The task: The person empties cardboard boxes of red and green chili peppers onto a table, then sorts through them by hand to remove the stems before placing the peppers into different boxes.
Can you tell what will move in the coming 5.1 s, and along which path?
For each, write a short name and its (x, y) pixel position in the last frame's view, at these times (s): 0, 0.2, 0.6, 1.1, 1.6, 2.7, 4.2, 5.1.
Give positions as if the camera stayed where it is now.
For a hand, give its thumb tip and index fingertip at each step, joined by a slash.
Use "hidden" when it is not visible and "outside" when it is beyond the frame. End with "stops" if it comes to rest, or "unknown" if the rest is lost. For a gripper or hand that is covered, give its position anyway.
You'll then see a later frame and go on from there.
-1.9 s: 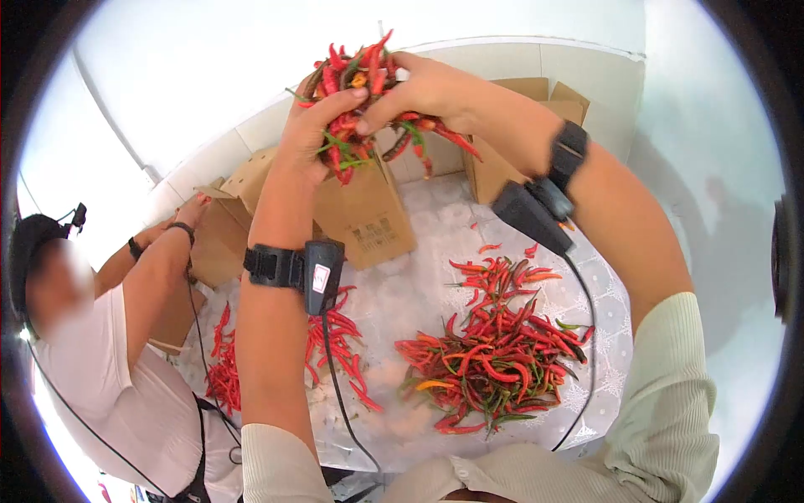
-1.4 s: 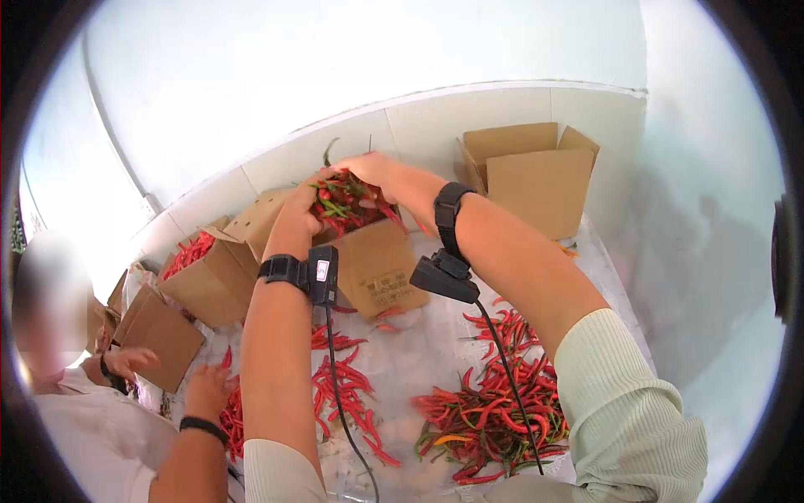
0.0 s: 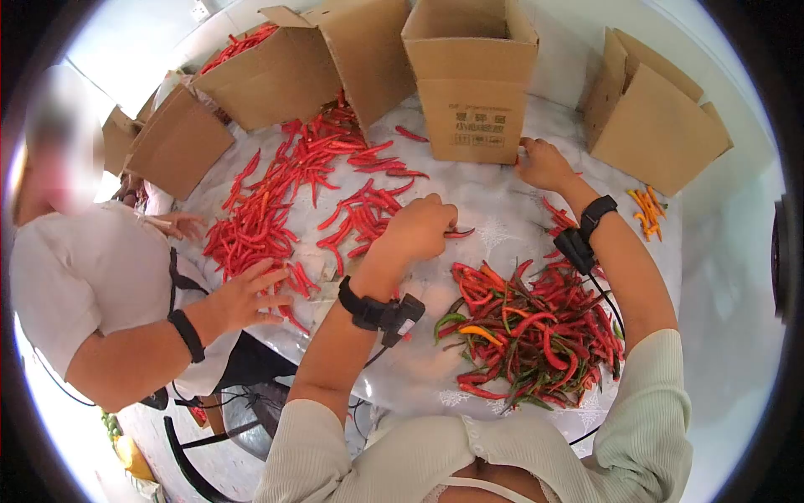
handful of red and green chilies: hidden hidden hidden (535, 307) (548, 310) (592, 261) hidden hidden
left hand: (438, 235)/(446, 225) (447, 247)/(453, 233) (483, 269)/(487, 257) (496, 331)/(481, 274) (545, 328)/(508, 265) (609, 231)/(591, 199) (425, 72)/(427, 64) (502, 260)/(495, 234)
right hand: (518, 164)/(525, 156) (517, 162)/(524, 158) (591, 212)/(583, 204) (591, 322)/(601, 263) (575, 359)/(613, 314) (633, 242)/(624, 224) (610, 114)/(604, 112) (611, 233)/(600, 224)

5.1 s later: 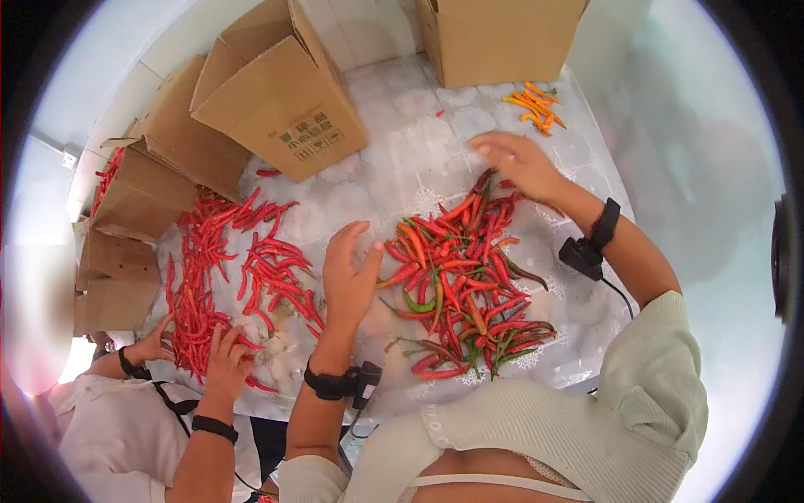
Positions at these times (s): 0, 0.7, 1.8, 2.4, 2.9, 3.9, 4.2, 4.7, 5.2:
handful of red and green chilies: (452, 239) (440, 221) (263, 60) hidden hidden hidden hidden hidden hidden
handful of red and green chilies: (475, 327) (475, 327) (475, 327) (475, 327) (475, 327) (449, 280) (454, 269) (460, 269) (466, 244)
left hand: (383, 247)/(367, 226) (433, 211)/(426, 198) (228, 41)/(232, 40) (319, 260)/(311, 243) (344, 320)/(329, 320) (422, 322)/(394, 252) (415, 266)/(374, 230) (437, 238)/(426, 220) (462, 259)/(438, 235)
right hand: (483, 158)/(473, 153) (444, 199)/(434, 192) outside (452, 230)/(437, 228) (533, 352)/(532, 276) (494, 299)/(480, 229) (494, 311)/(508, 223) (476, 308)/(467, 219) (484, 269)/(493, 233)

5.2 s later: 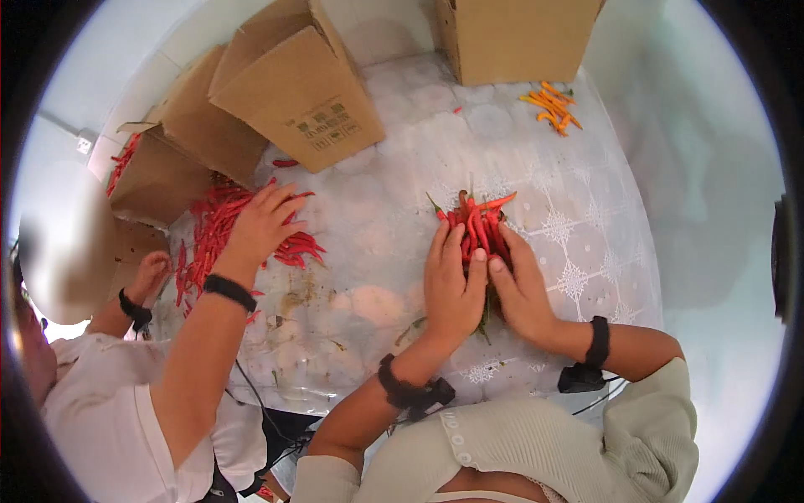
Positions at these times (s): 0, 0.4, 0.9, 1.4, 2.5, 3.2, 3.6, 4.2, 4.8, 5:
handful of red and green chilies: (480, 239) (448, 221) (244, 5) (243, 31) hidden hidden hidden hidden hidden hidden
small bunch of red chilies: hidden hidden hidden hidden hidden hidden hidden (449, 248) (426, 246) (417, 264)
orange-red chili pepper: hidden hidden hidden hidden hidden (542, 280) (510, 283) (510, 283) hidden hidden
left hand: (475, 253)/(452, 228) (440, 218)/(436, 212) (209, 26)/(235, 19) outside (389, 248)/(380, 238) (451, 325)/(437, 283) (429, 263)/(424, 239) (440, 256)/(433, 242) (433, 224)/(442, 230) (412, 230)/(428, 232)
right hand: (497, 264)/(507, 229) (458, 231)/(454, 200) (278, 3)/outside outside (469, 210)/(460, 197) (534, 279)/(519, 232) (503, 238)/(501, 207) (501, 241)/(487, 232) (442, 254)/(434, 228) (437, 264)/(428, 233)

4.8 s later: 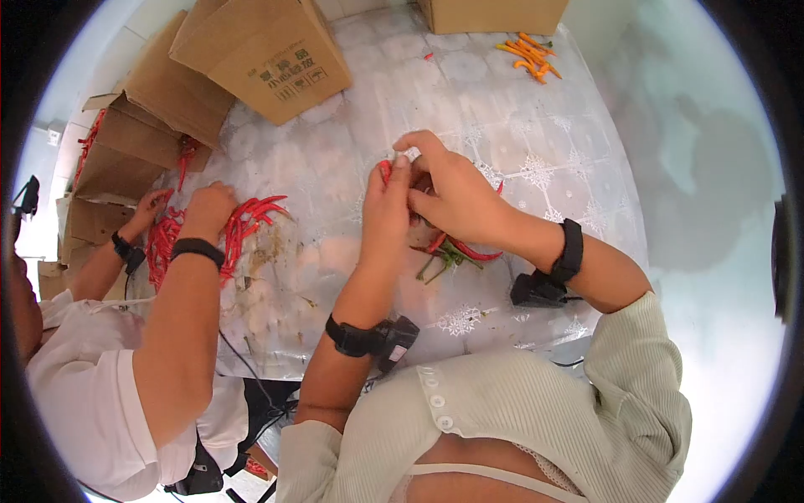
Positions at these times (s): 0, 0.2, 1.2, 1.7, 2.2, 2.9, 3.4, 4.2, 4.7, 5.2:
small bunch of red chilies: (396, 182) (387, 200) (363, 219) (369, 232) (374, 234) (377, 227) (392, 235) (390, 236) (387, 241) (372, 231)
green chili pepper: hidden hidden (464, 229) (457, 233) (448, 237) (436, 191) (404, 204) (452, 229) (463, 226) (528, 173)
orange-red chili pepper: hidden hidden hidden (486, 219) (464, 210) stops
left hand: (403, 159)/(413, 167) (381, 166)/(398, 168) (355, 196)/(379, 194) (370, 212)/(387, 207) (376, 213)/(393, 209) (402, 230)/(398, 217) (418, 238)/(415, 229) (421, 240)/(414, 228) (421, 248)/(418, 233) (411, 236)/(404, 226)
right hand: (414, 189)/(404, 163) (408, 197)/(397, 165) (450, 244)/(456, 212) (494, 242)/(487, 223) (488, 242)/(472, 210) (463, 204)/(447, 198) (430, 249)/(425, 228) (430, 247)/(428, 229) (435, 247)/(430, 234) (503, 180)/(484, 172)

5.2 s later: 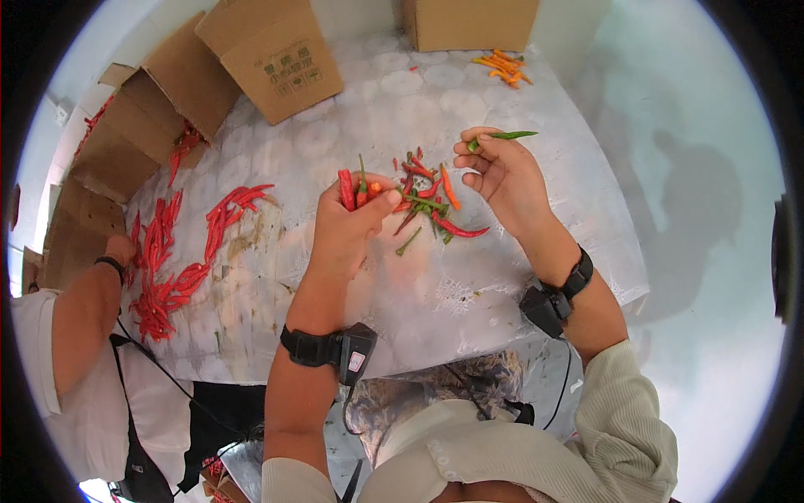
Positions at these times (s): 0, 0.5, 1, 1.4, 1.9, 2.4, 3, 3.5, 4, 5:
small bunch of red chilies: (358, 191) (342, 186) (347, 176) (339, 179) (340, 194) (346, 188) (357, 196) (296, 184) (271, 178) (323, 194)
green chili pepper: (506, 136) outside outside hidden hidden hidden hidden hidden hidden hidden
curved red chili pepper: (461, 231) (461, 231) (461, 231) (461, 231) (420, 174) (391, 176) hidden hidden hidden hidden
large heap of red and green chilies: hidden hidden hidden hidden hidden hidden hidden (260, 28) (279, 44) (393, 116)
left hand: (397, 196)/(391, 189) (372, 180)/(372, 179) (368, 172)/(371, 169) (355, 166)/(363, 167) (333, 164)/(362, 172) (318, 159)/(371, 147) (375, 181)/(377, 186) (309, 165)/(314, 170) (252, 154)/(276, 150) (322, 158)/(332, 171)
right hand: (483, 134)/(466, 134) outside outside (458, 178)/(466, 139) (433, 188)/(435, 189) (397, 175)/(394, 176) (224, 10)/outside (295, 56)/(291, 52) (336, 112)/(326, 95) outside

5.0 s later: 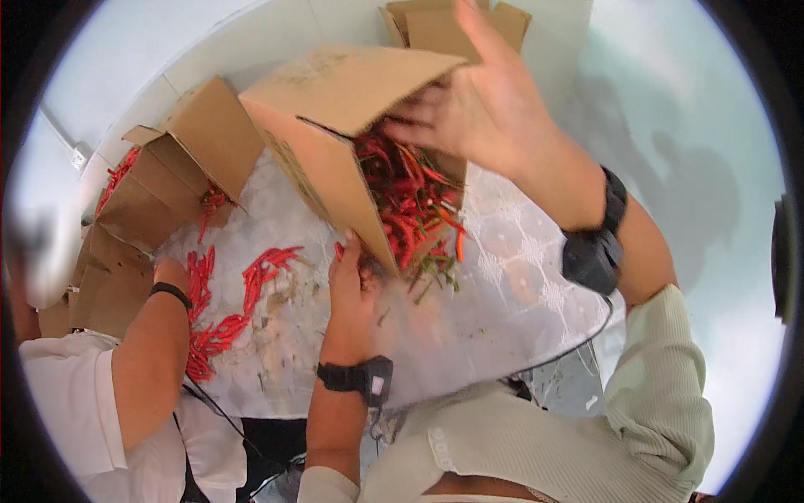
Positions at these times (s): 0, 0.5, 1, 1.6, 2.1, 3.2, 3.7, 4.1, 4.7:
cardboard box with green print: (352, 151) (352, 151) (352, 151) (352, 151) (352, 151) (352, 151) (352, 151) (352, 151) (158, 176)
small bunch of red chilies: (352, 260) (350, 262) (330, 229) (325, 209) (321, 210) (246, 167) hidden hidden hidden
large heap of red and green chilies: (404, 195) (445, 241) (415, 255) stops
left hand: (349, 231)/(358, 240) (329, 236)/(347, 238) (332, 206)/(336, 209) (359, 190)/(338, 182) (371, 195)/(327, 177) (322, 178)/(207, 79) (292, 232)/(314, 233) (300, 272)/(272, 242) (145, 263)/(162, 250)
right hand: (428, 31)/(392, 65) (445, 95)/(417, 83) (518, 123)/(479, 105) (546, 191)/(521, 172) (534, 184)/(512, 177) (555, 107)/(533, 87) (537, 88)/(530, 62) (570, 76)/(542, 46) (529, 67)/(425, 101)

